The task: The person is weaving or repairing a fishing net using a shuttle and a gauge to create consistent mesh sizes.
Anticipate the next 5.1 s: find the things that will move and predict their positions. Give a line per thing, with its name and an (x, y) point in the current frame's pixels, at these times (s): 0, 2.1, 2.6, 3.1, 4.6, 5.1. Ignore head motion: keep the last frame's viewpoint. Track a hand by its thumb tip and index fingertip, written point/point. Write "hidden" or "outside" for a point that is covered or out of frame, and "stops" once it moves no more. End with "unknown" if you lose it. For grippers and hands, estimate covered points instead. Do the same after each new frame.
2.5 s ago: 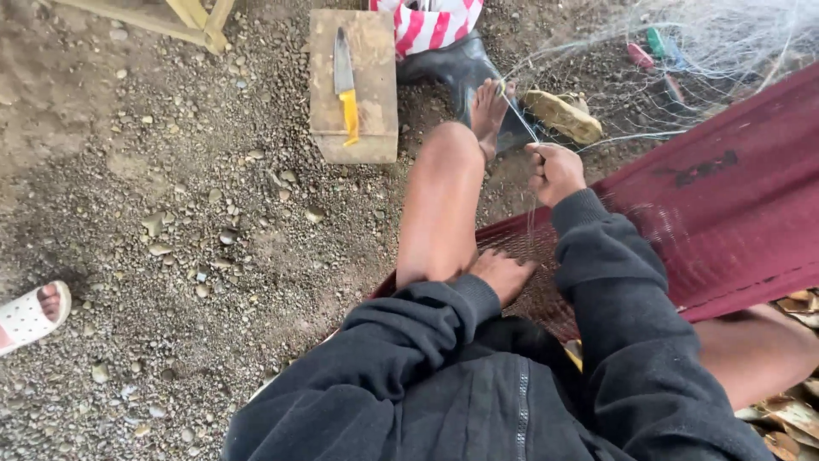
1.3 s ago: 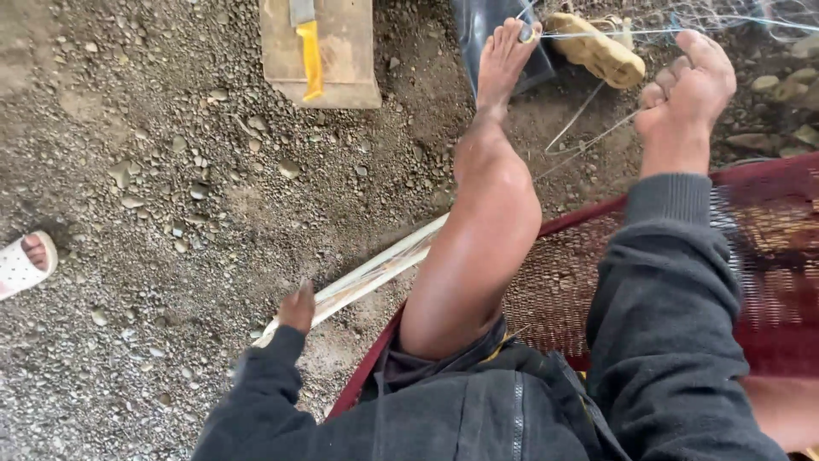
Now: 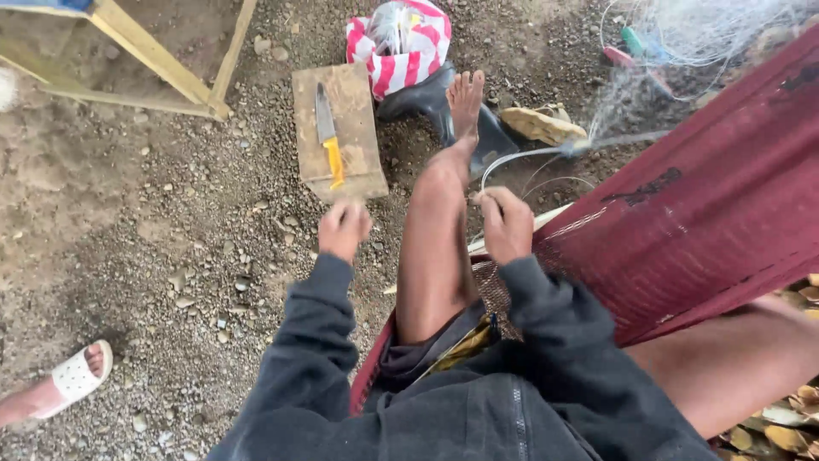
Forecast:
thin wooden gauge stick: hidden hidden hidden hidden (508, 308) (539, 184)
gray and yellow net float: (576, 149) (508, 179) (505, 159) (501, 136) (522, 125) (483, 107)
pale blue net cord: (512, 158) (545, 257) (540, 239) (533, 217) (544, 166) (535, 162)
nylon fishing net: (685, 45) (699, 119) (680, 105) (655, 85) hidden (645, 89)
left hand: (361, 201)/(370, 209) (470, 86)/(467, 92) unknown

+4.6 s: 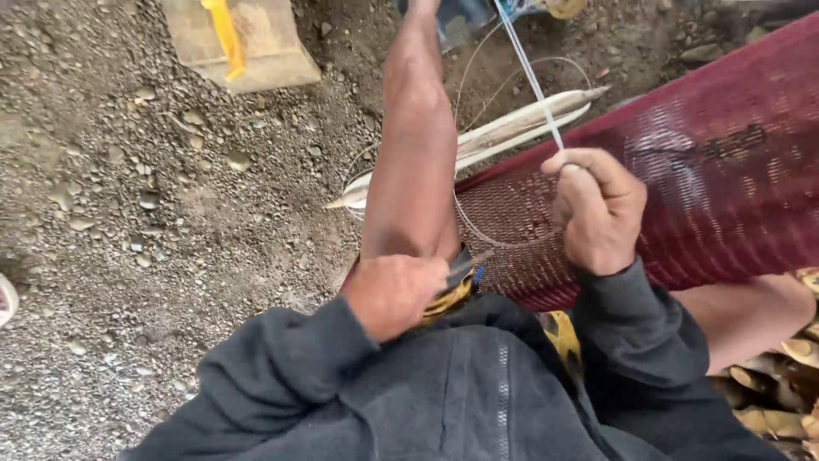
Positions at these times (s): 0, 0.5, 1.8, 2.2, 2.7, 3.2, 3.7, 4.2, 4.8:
thin wooden gauge stick: (466, 265) (525, 91) (548, 101) (545, 108) (526, 89) (537, 88) (534, 88) (525, 89) (496, 79)
gray and yellow net float: (508, 4) outside outside outside outside outside outside outside outside
pale blue net cord: (532, 79) (521, 74) (522, 82) (518, 83) (503, 68) (507, 68) (500, 63) (496, 66) (482, 53)
left hand: (443, 281)/(439, 274) (507, 57)/(510, 59) (517, 46)/(523, 48) (509, 43)/(515, 42) (491, 33)/(495, 32) (500, 39)/(505, 37) (500, 40)/(506, 39) (494, 40)/(500, 40) (473, 45)/(481, 45)
right hand: (567, 168)/(548, 161) (573, 183)/(553, 175) (575, 183)/(559, 184) (563, 186)/(548, 180) (547, 167)/(528, 156) (550, 150)/(535, 154) (537, 145)/(520, 137) (533, 144)/(518, 146) (524, 127)/(513, 140)

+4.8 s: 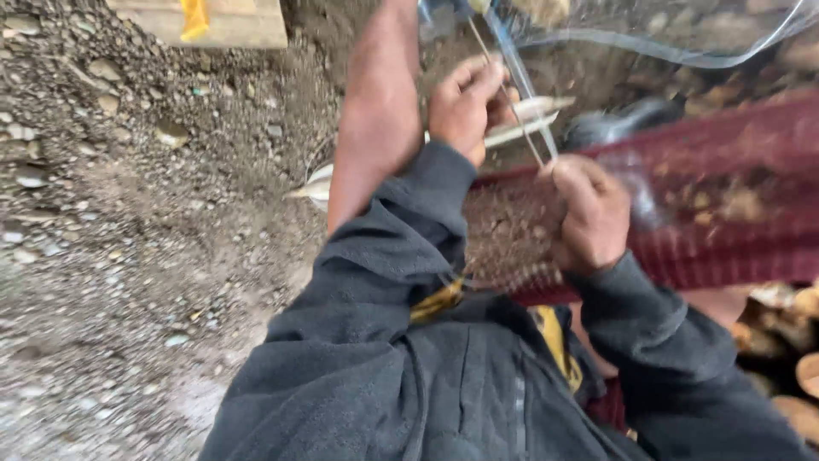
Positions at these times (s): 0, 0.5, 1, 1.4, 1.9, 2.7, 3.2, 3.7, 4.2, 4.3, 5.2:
blue netting needle: hidden (466, 271) (466, 271) (515, 301) (545, 199) (641, 42) outside (728, 20) (788, 131) (756, 82) outside
thin wooden gauge stick: (507, 97) (481, 316) (439, 310) stops
gray and yellow net float: (476, 4) hidden hidden hidden (634, 28) hidden hidden hidden outside outside hidden
pale blue net cord: (523, 83) (549, 95) (578, 107) (602, 118) (617, 104) (628, 83) (598, 88) (599, 114) (608, 112) (613, 101) (602, 94)
left hand: (498, 62)/(502, 61) (479, 330)/(471, 331) (459, 286)/(438, 279) (509, 302)/(503, 298) (562, 169)/(564, 157) outside/(692, 1) outside outside outside/(769, 116) outside/(766, 73) outside
right hand: (556, 167)/(546, 180) (572, 141)/(564, 156) (582, 135)/(577, 164) (590, 144)/(578, 154) (597, 156)/(590, 169) (629, 141)/(614, 146) (607, 158)/(591, 162) (607, 159)/(586, 168) (610, 149)/(592, 150) (617, 145)/(595, 146) (609, 155)/(585, 159)

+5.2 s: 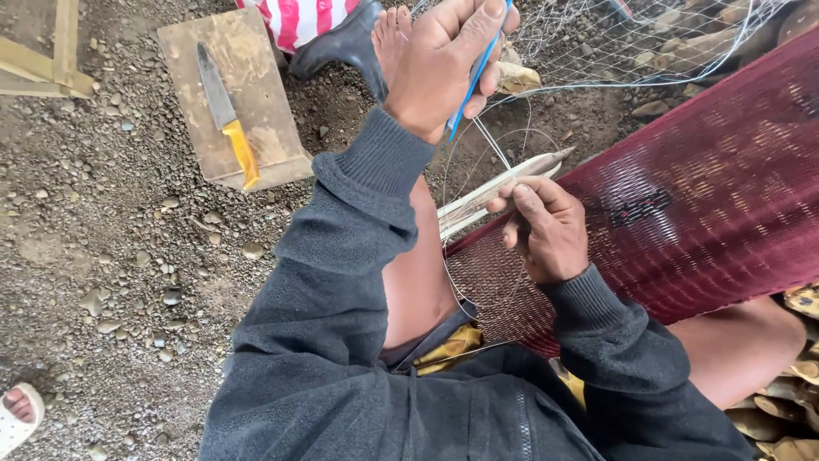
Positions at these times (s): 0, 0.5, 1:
blue netting needle: (480, 67) (492, 70) (534, 72)
left hand: (500, 3)/(515, 29) (515, 3)/(530, 29) (557, 34)/(562, 56)

